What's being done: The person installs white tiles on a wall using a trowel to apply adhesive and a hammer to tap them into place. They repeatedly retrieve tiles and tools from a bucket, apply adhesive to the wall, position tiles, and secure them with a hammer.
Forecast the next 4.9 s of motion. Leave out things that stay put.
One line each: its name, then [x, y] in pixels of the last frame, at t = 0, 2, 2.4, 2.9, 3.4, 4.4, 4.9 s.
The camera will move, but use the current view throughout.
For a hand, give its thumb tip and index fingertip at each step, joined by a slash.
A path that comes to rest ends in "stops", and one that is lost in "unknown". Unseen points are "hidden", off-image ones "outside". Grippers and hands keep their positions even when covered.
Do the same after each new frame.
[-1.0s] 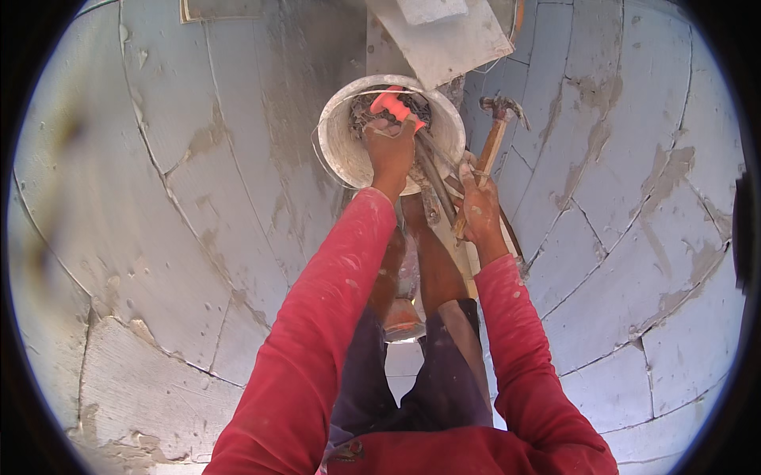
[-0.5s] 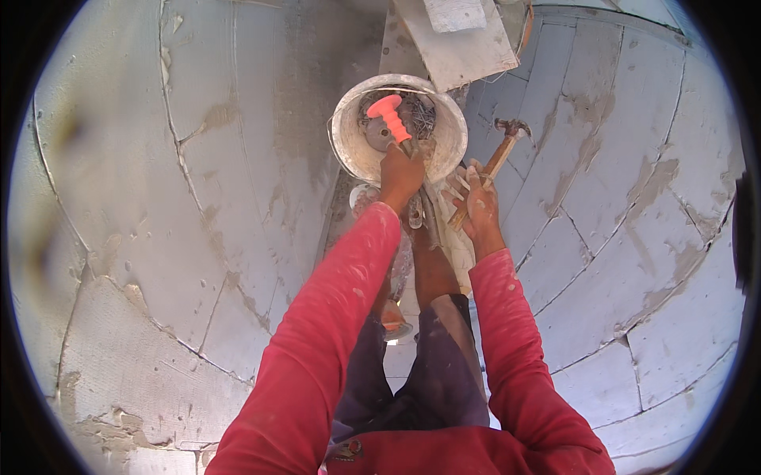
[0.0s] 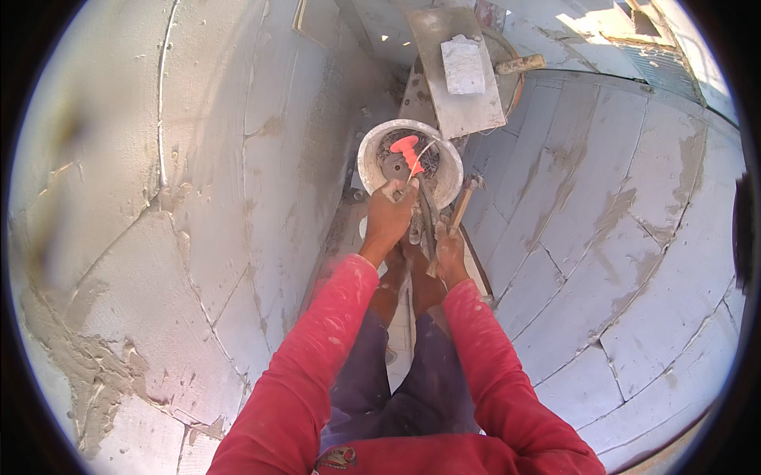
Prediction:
claw hammer with wooden handle: [460, 210] [314, 445] [341, 409] [346, 371] [344, 364] [343, 351] [343, 346]
white plastic bucket: [410, 166] [366, 367] [371, 342] [377, 316] stops
chisel with orange grip: [411, 160] [355, 385] [361, 363] [367, 342] [374, 337] [378, 327] [378, 327]
left hand: [408, 185]/[404, 192] [354, 406]/[360, 400] [365, 384]/[368, 379] [358, 356]/[357, 355] [359, 353]/[360, 350] [357, 341]/[356, 339] [357, 339]/[356, 339]
right hand: [437, 224]/[433, 223] [331, 458]/[334, 449] [353, 419]/[355, 412] [357, 382]/[360, 377] [354, 375]/[357, 370] [355, 363]/[358, 357] [354, 356]/[357, 351]

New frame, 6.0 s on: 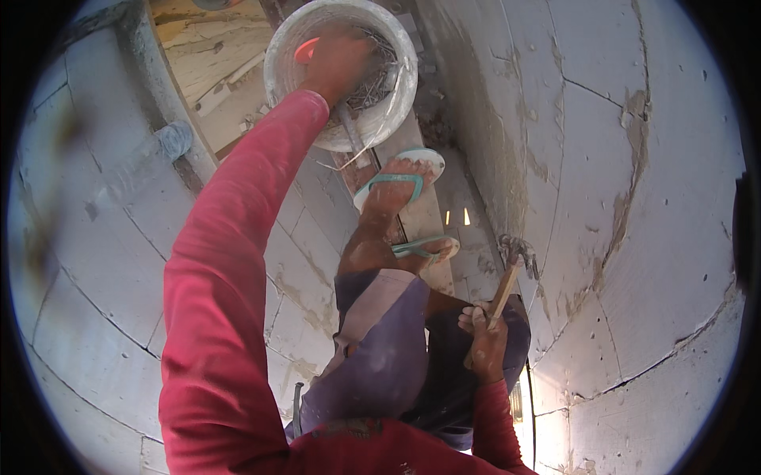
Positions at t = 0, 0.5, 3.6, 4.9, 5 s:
claw hammer with wooden handle: [504, 285] [518, 249] [529, 457] [503, 366] [497, 363]
left hand: [376, 58]/[371, 48] [376, 75]/[378, 69] unknown
right hand: [481, 309]/[476, 304] [488, 273]/[482, 268] [539, 452]/[539, 449] [508, 364]/[505, 362] [504, 361]/[502, 358]

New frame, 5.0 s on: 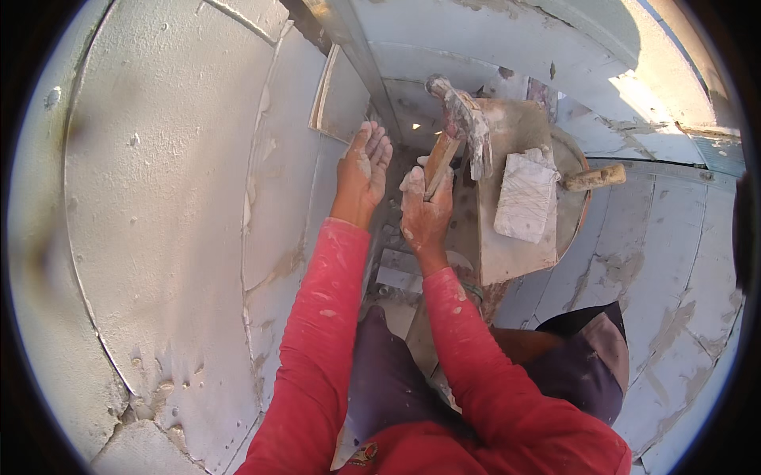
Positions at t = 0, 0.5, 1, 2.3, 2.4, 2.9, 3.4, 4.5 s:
claw hammer with wooden handle: [447, 142] [418, 132] [399, 117] [402, 119] [408, 120] [400, 123] [410, 119] [391, 125]
small metal nails: [360, 128] [371, 96] [365, 92] [368, 92] hidden hidden hidden hidden
left hand: [364, 128]/[370, 126] [358, 94]/[361, 92] [353, 90]/[358, 88] [352, 93]/[359, 90] [357, 103]/[364, 104] [346, 113]/[349, 119] [345, 105]/[356, 112] [342, 106]/[355, 115]
right hand: [416, 168]/[422, 155] [413, 157]/[417, 147] [396, 138]/[403, 125] [400, 142]/[406, 129] [402, 142]/[409, 129] [396, 145]/[403, 133] [398, 141]/[404, 131] [388, 148]/[395, 141]

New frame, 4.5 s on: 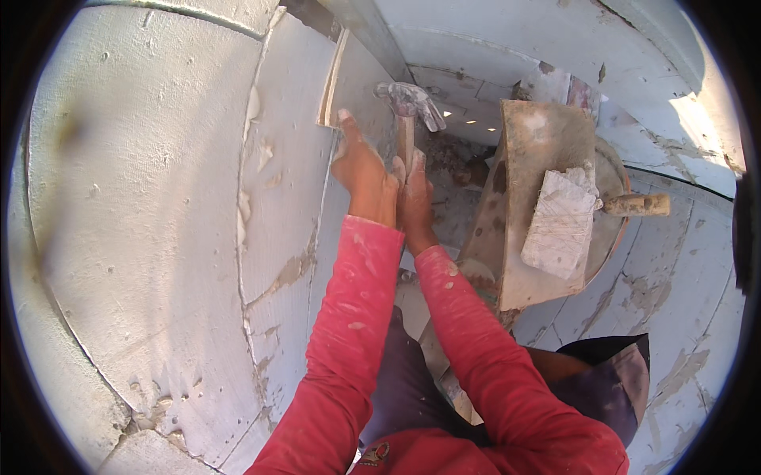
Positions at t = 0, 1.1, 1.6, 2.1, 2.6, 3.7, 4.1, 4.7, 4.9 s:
claw hammer with wooden handle: [405, 133] [408, 127] [430, 131] [404, 132] [411, 118] [414, 120] [424, 120] [402, 130] [429, 135]
right hand: [400, 163]/[411, 152] [397, 159]/[407, 151] [400, 157]/[414, 146] [398, 164]/[411, 154] [404, 157]/[418, 137] [406, 153]/[421, 140] [406, 155]/[422, 142] [398, 164]/[413, 148] [403, 161]/[421, 142]

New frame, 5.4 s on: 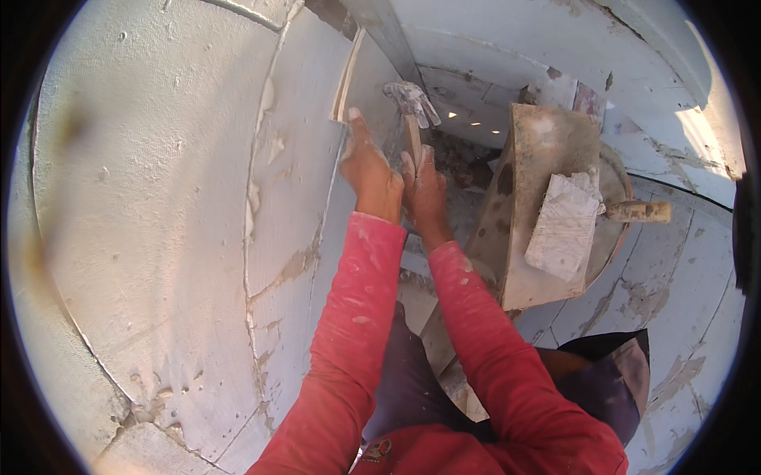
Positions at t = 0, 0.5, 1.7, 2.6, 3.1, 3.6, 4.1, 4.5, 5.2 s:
claw hammer with wooden handle: [411, 131] [422, 136] [443, 139] [431, 132] [445, 138] [408, 134] [430, 140] [432, 142] [444, 141]
left hand: [352, 111]/[364, 119] [348, 115]/[361, 122] [346, 117]/[354, 124] [343, 119]/[358, 123] [344, 115]/[358, 121] [340, 117]/[356, 124] [341, 123]/[352, 124] [354, 127]/[355, 126] [363, 137]/[365, 126]
right hand: [410, 160]/[422, 151] [408, 167]/[422, 153] [408, 160]/[421, 153] [407, 159]/[422, 151] [406, 159]/[422, 148] [396, 162]/[410, 148] [399, 162]/[412, 152] [395, 161]/[406, 154] [403, 156]/[412, 150]

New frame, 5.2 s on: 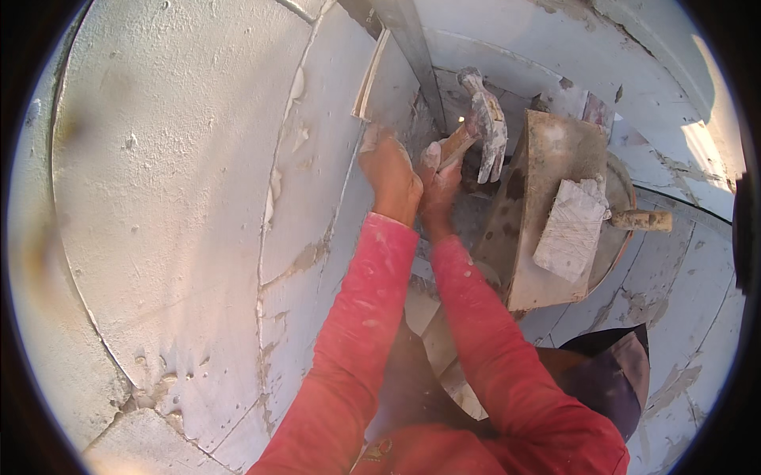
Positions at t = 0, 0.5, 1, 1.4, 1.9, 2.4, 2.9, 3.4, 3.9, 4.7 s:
claw hammer with wooden handle: [464, 138] [429, 131] [433, 134] [436, 134] [443, 132] [429, 140] [425, 142] [448, 204] outside hidden
left hand: [390, 128]/[392, 117] [394, 130]/[397, 123] [388, 132]/[390, 123] [383, 131]/[386, 123] [383, 127]/[388, 122] [383, 134]/[386, 124] [376, 140]/[374, 128] [371, 205]/[337, 167] [320, 394]/[318, 350] unknown
right hand: [425, 149]/[432, 145] [415, 157]/[424, 152] [415, 153]/[422, 153] [415, 152]/[423, 152] [412, 149]/[421, 146] [413, 159]/[419, 161] [409, 165]/[412, 170] [421, 221]/[415, 228] outside outside

